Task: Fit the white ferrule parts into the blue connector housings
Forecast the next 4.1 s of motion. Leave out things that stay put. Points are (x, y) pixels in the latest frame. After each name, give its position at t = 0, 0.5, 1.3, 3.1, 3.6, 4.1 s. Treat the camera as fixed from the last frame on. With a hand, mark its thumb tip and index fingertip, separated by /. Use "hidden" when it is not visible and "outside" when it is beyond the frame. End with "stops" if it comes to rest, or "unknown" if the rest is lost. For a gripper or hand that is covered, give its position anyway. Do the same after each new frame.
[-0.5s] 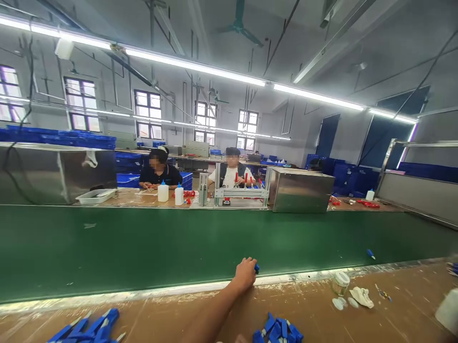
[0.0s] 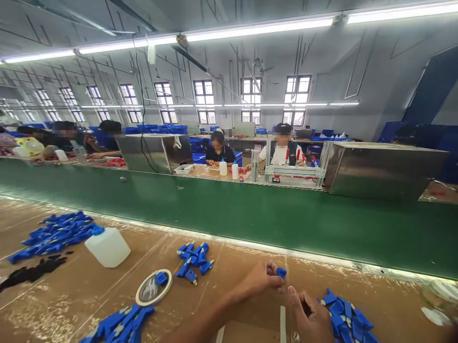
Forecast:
blue connector housing with white tip: (281, 273) (236, 290) (232, 297) (238, 299) (236, 297) (213, 258)
left hand: (291, 281)/(280, 278) (247, 300)/(251, 287) (246, 310)/(256, 293) (254, 312)/(262, 326) (250, 309)/(261, 311) (228, 270)/(230, 265)
right hand: (285, 293)/(294, 318) outside outside unknown

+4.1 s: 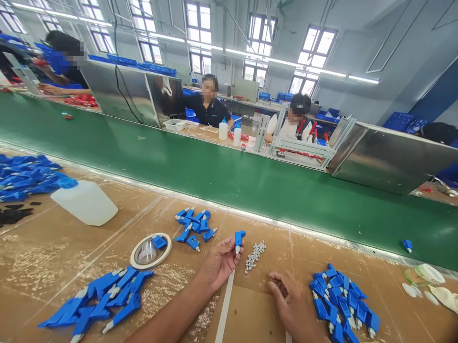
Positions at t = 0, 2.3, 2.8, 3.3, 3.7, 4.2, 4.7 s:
blue connector housing with white tip: (239, 240) (264, 282) (265, 282) (265, 287) (264, 291) (264, 288) (258, 285)
left hand: (240, 243)/(241, 238) (262, 281)/(267, 270) (262, 286)/(266, 272) (262, 285)/(269, 274) (263, 286)/(270, 282) (264, 285)/(270, 280) (255, 288)/(265, 279)

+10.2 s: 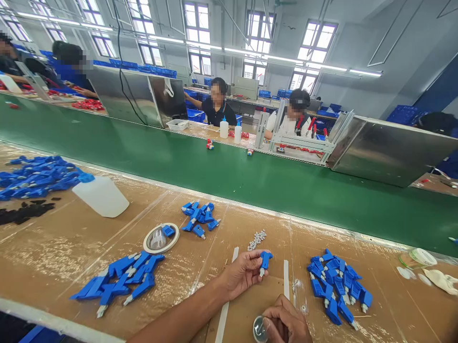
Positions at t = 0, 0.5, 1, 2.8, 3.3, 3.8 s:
blue connector housing with white tip: (265, 262) (266, 263) (268, 270) (265, 267) (227, 217) (238, 223)
thin wooden applicator stick: hidden (265, 324) (281, 284) hidden hidden hidden
left hand: (265, 261)/(269, 254) (265, 262)/(269, 259) (268, 265)/(273, 267) (264, 264)/(271, 260) (226, 222)/(226, 212) (238, 224)/(239, 220)

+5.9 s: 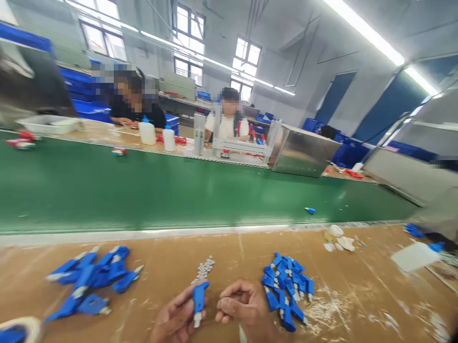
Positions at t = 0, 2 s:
blue connector housing with white tip: (199, 300) (209, 300)
left hand: (195, 305)/(202, 285) (206, 312)/(212, 288)
right hand: (219, 304)/(219, 302) (213, 311)/(217, 319)

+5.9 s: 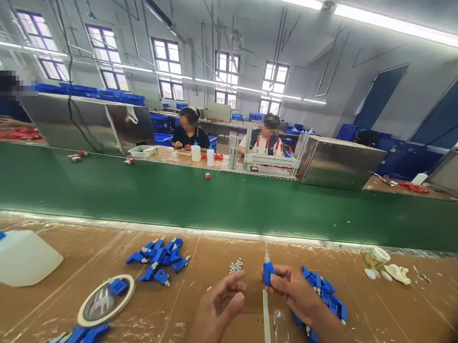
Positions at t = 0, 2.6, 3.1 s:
blue connector housing with white tip: (268, 272) (240, 296) (243, 304)

